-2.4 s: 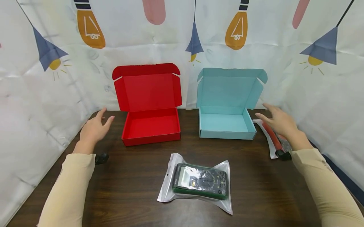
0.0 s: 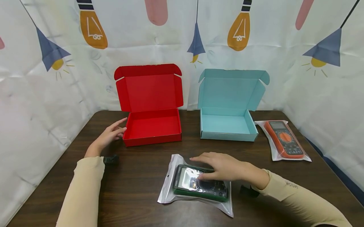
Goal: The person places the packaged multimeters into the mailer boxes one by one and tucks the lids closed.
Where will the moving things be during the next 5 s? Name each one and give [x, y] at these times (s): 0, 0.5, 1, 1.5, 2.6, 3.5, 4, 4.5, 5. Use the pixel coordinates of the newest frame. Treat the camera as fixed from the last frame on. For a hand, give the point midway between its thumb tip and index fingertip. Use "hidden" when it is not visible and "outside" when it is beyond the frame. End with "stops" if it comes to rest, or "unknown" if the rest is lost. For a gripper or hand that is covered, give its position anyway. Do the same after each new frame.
bagged green multimeter: [200, 183] [200, 183] [197, 185] [197, 184] [197, 171] [192, 153] [187, 140] [181, 136] [174, 132]
right hand: [188, 171] [182, 185] [183, 192] [182, 193] [183, 177] [180, 159] [176, 145] [169, 140] [163, 136]

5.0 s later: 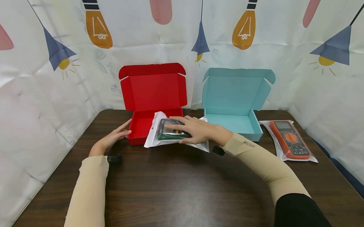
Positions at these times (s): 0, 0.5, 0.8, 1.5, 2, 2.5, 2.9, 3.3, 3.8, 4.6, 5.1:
bagged green multimeter: [177, 131] [173, 129] [172, 126] [168, 124] [165, 122] [164, 119] [160, 117] [158, 116] [158, 118] [157, 125] [158, 125]
right hand: [166, 136] [162, 132] [160, 129] [156, 128] [153, 126] [151, 123] [148, 122] [145, 121] [144, 124] [146, 129] [147, 130]

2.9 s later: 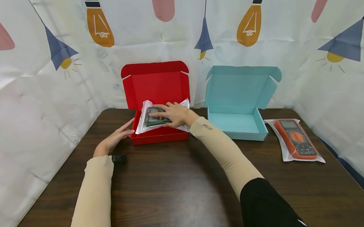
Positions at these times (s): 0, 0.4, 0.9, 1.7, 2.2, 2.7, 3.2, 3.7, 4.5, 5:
bagged green multimeter: [163, 116] [161, 115] [160, 117] [160, 124] [161, 125] stops
right hand: [151, 121] [147, 121] [147, 123] [148, 129] [149, 129] [150, 129] [150, 130] [150, 129] [152, 125] [160, 117]

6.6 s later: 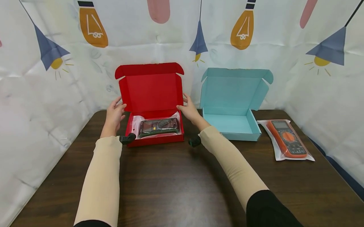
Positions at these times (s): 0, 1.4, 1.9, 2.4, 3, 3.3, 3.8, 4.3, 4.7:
left hand: [115, 99] [123, 103] [122, 104] [117, 96] [117, 90] [117, 91] [116, 93] [113, 97] [105, 94]
right hand: [174, 99] [176, 103] [177, 105] [177, 98] [174, 91] [175, 91] [175, 93] [176, 97] [177, 97]

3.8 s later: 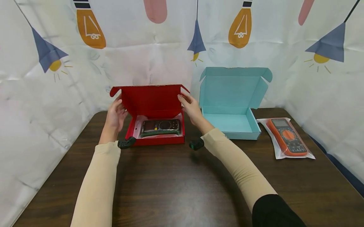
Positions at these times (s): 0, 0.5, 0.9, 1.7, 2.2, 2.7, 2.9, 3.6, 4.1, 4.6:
left hand: [115, 94] [112, 97] [103, 95] [111, 92] [115, 98] [118, 104] [119, 106] [119, 109] [119, 110] [121, 112]
right hand: [174, 93] [174, 97] [175, 97] [172, 95] [173, 99] [173, 103] [173, 105] [173, 109] [172, 111] [173, 113]

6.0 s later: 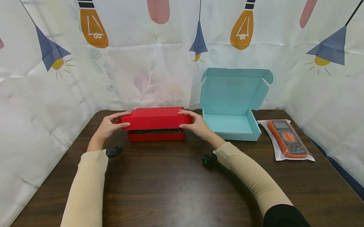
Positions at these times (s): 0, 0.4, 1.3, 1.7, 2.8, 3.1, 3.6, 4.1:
left hand: [123, 117] [122, 118] [123, 121] [124, 122] [135, 123] unknown
right hand: [173, 119] [172, 121] [172, 124] [172, 126] [172, 131] [172, 133] [173, 135] [177, 137]

